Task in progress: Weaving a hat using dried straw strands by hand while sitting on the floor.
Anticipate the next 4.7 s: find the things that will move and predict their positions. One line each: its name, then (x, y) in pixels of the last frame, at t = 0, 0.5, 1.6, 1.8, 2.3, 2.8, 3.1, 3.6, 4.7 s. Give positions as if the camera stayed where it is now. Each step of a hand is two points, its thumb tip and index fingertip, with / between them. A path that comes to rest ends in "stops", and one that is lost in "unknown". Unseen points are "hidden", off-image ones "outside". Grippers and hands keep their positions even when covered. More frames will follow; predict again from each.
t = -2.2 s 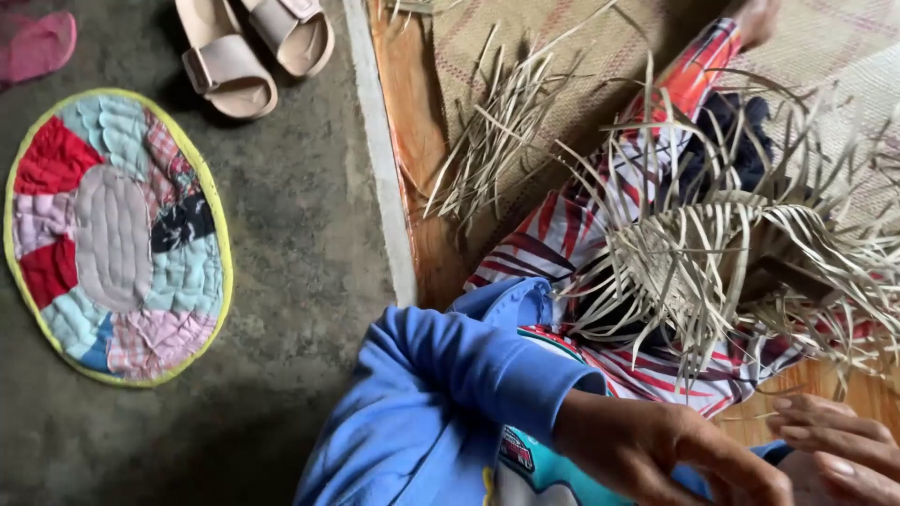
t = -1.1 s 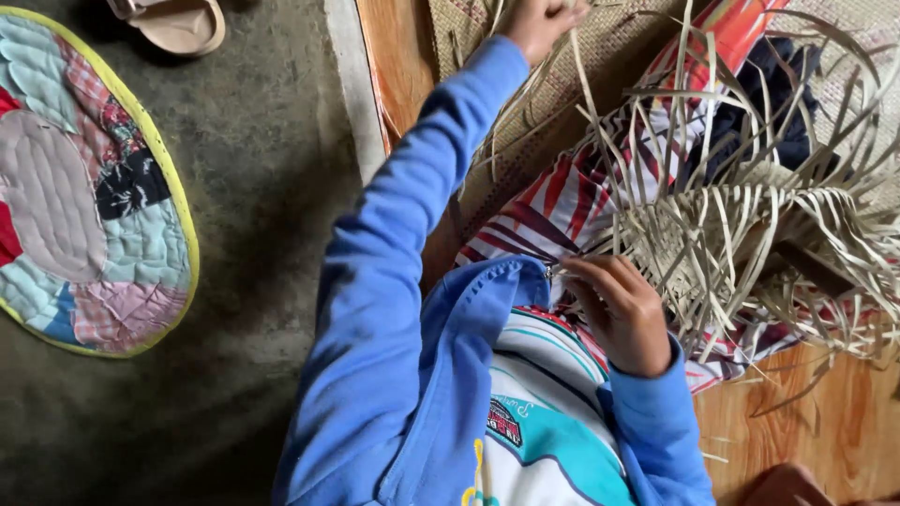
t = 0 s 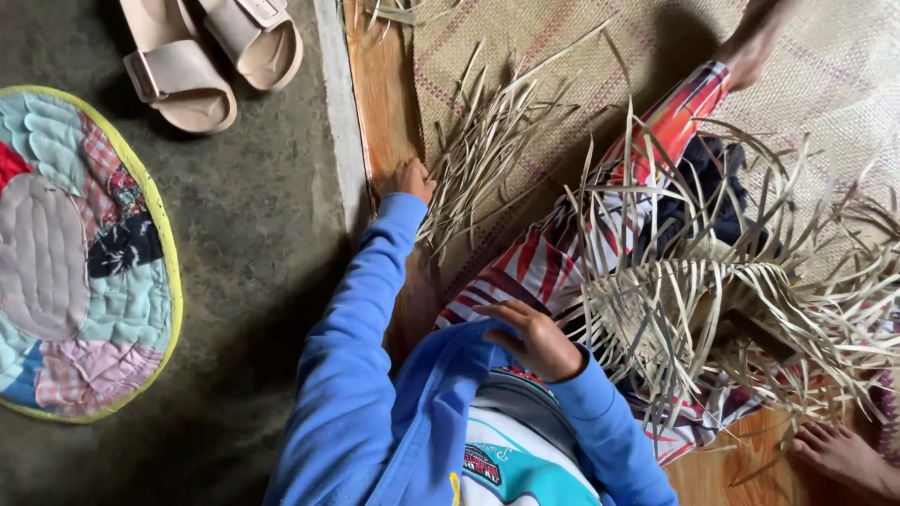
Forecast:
long dried straw strand: (513, 84) (519, 81) (582, 234) (616, 248) (693, 291) (695, 316) (700, 279) (586, 261) (594, 279)
left hand: (432, 182)/(423, 179) (490, 95)/(481, 98) (565, 225)/(578, 226) (539, 214)/(537, 213) (553, 214)/(558, 210) (705, 319)/(709, 318) (669, 264)/(664, 264) (482, 266)/(482, 264) (548, 289)/(537, 279)
right hand: (485, 336)/(475, 309) (488, 329)/(483, 303) (603, 246)/(609, 231) (692, 269)/(697, 277) (838, 369)/(847, 375) (710, 320)/(716, 308) (747, 292)/(755, 293) (638, 258)/(653, 258) (627, 278)/(640, 276)

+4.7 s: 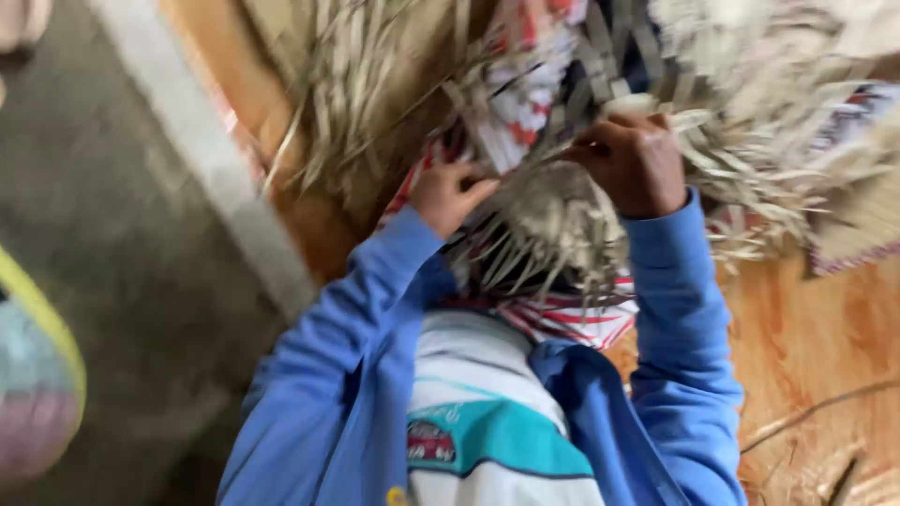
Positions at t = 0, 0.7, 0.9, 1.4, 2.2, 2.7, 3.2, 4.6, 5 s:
partly woven straw hat: (577, 197) (577, 197) (577, 197) (577, 197) (583, 195) (582, 196) (585, 196) (597, 188) (587, 185)
long dried straw strand: (541, 162) (668, 134) (647, 138) (586, 150) (615, 144) (612, 136) (616, 136) (740, 140) (663, 131)
left hand: (490, 191)/(479, 182) (479, 187)/(471, 185) (483, 189)/(475, 187) (482, 187)/(472, 186) (588, 149)/(587, 120) (577, 140)/(587, 117) (590, 135)/(604, 113) (583, 131)/(597, 109) (581, 132)/(587, 99)
right hand: (571, 153)/(585, 146) (885, 71)/outside (782, 82)/(811, 68) (621, 130)/(629, 133) (626, 135)/(636, 136) (627, 136)/(638, 137) (628, 133)/(639, 133) (865, 142)/(866, 155) (708, 117)/(717, 116)

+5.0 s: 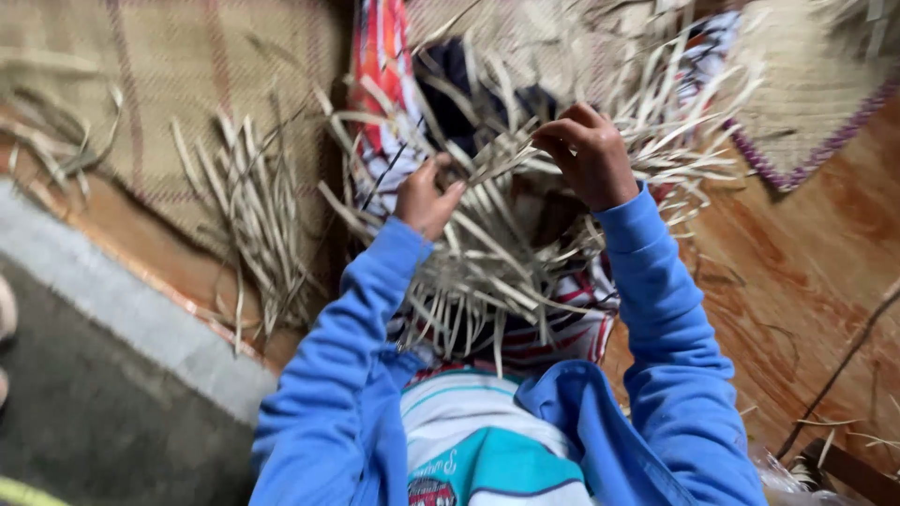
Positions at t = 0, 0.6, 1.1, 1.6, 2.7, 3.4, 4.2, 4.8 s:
long dried straw strand: (517, 159) (483, 177) (545, 198) (581, 233) (524, 216) (470, 190) (410, 250) (408, 265)
left hand: (461, 189)/(451, 163) (432, 186)/(413, 143) (554, 235)/(547, 203) (560, 240)/(563, 232) (504, 220)/(496, 219) (253, 279)/(249, 259) (383, 271)/(373, 230) (301, 343)/(304, 328)
right hand: (536, 135)/(541, 132) (498, 169)/(506, 165) (550, 205)/(552, 205) (592, 233)/(590, 225) (537, 228)/(539, 221) (501, 179)/(511, 178) (422, 229)/(435, 225) (471, 204)/(479, 200)

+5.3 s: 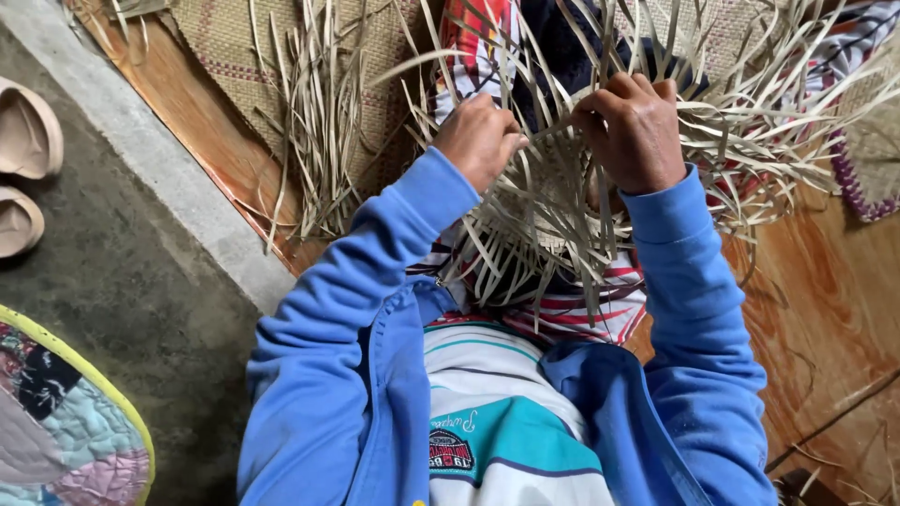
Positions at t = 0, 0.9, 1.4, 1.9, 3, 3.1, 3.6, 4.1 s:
long dried straw strand: (555, 126) (562, 130) (565, 131) (600, 125) (585, 132) (572, 136) stops
left hand: (518, 138)/(511, 137) (538, 141)/(529, 140) (541, 147)/(534, 144) (543, 147)/(533, 149) (537, 147)/(532, 150) (541, 148)/(533, 154) (540, 150)/(538, 151) (540, 148)/(538, 148)
right hand: (572, 116)/(586, 116) (573, 125)/(585, 122) (581, 131)/(587, 129) (635, 102)/(646, 106) (611, 159)/(611, 116) (608, 171)/(592, 119) (595, 159)/(594, 132) (574, 142)/(585, 127)

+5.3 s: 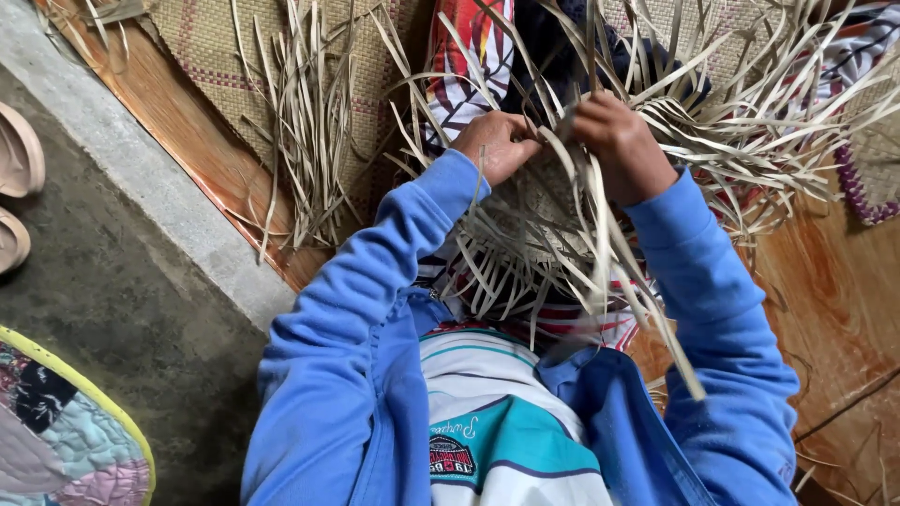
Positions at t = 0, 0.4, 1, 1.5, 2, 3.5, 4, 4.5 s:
left hand: (535, 149)/(538, 152) (538, 151)/(532, 163) (545, 145)/(544, 139) (549, 141)/(546, 152) (550, 141)/(548, 156) (531, 128)/(539, 129) (553, 139)/(558, 125) (559, 142)/(555, 113)
right hand: (562, 135)/(560, 142) (562, 164)/(564, 161) (555, 112)/(557, 101) (581, 174)/(577, 168) (571, 114)/(573, 109) (581, 118)/(575, 109) (598, 111)/(605, 101) (600, 154)/(594, 155)

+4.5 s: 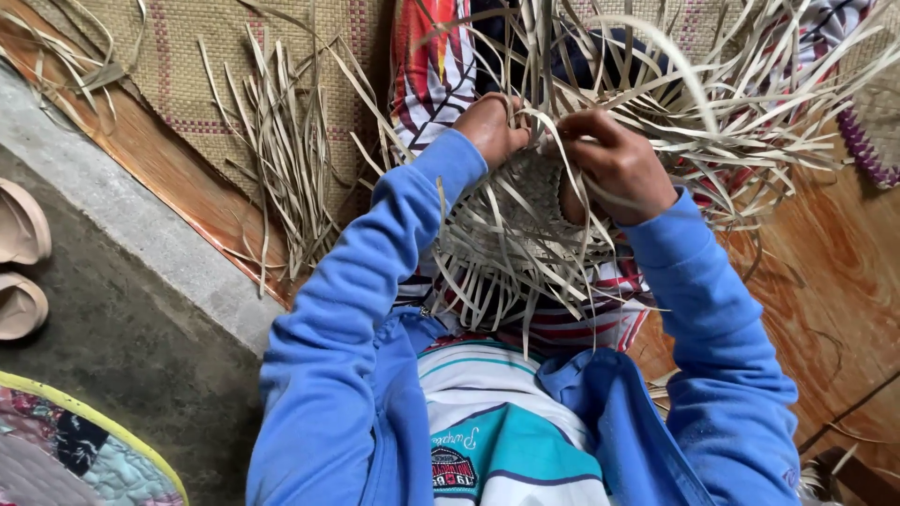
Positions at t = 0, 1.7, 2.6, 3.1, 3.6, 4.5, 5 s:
left hand: (526, 140)/(520, 111) (518, 103)/(527, 95) (550, 127)/(534, 115) (556, 131)/(538, 131) (535, 106)/(553, 99) (556, 124)/(542, 122) (569, 122)/(556, 118)
right hand: (561, 147)/(555, 150) (570, 109)/(574, 97) (578, 171)/(565, 167) (576, 135)/(585, 121) (595, 101)/(609, 96) (570, 93)/(578, 86) (598, 108)/(613, 113)

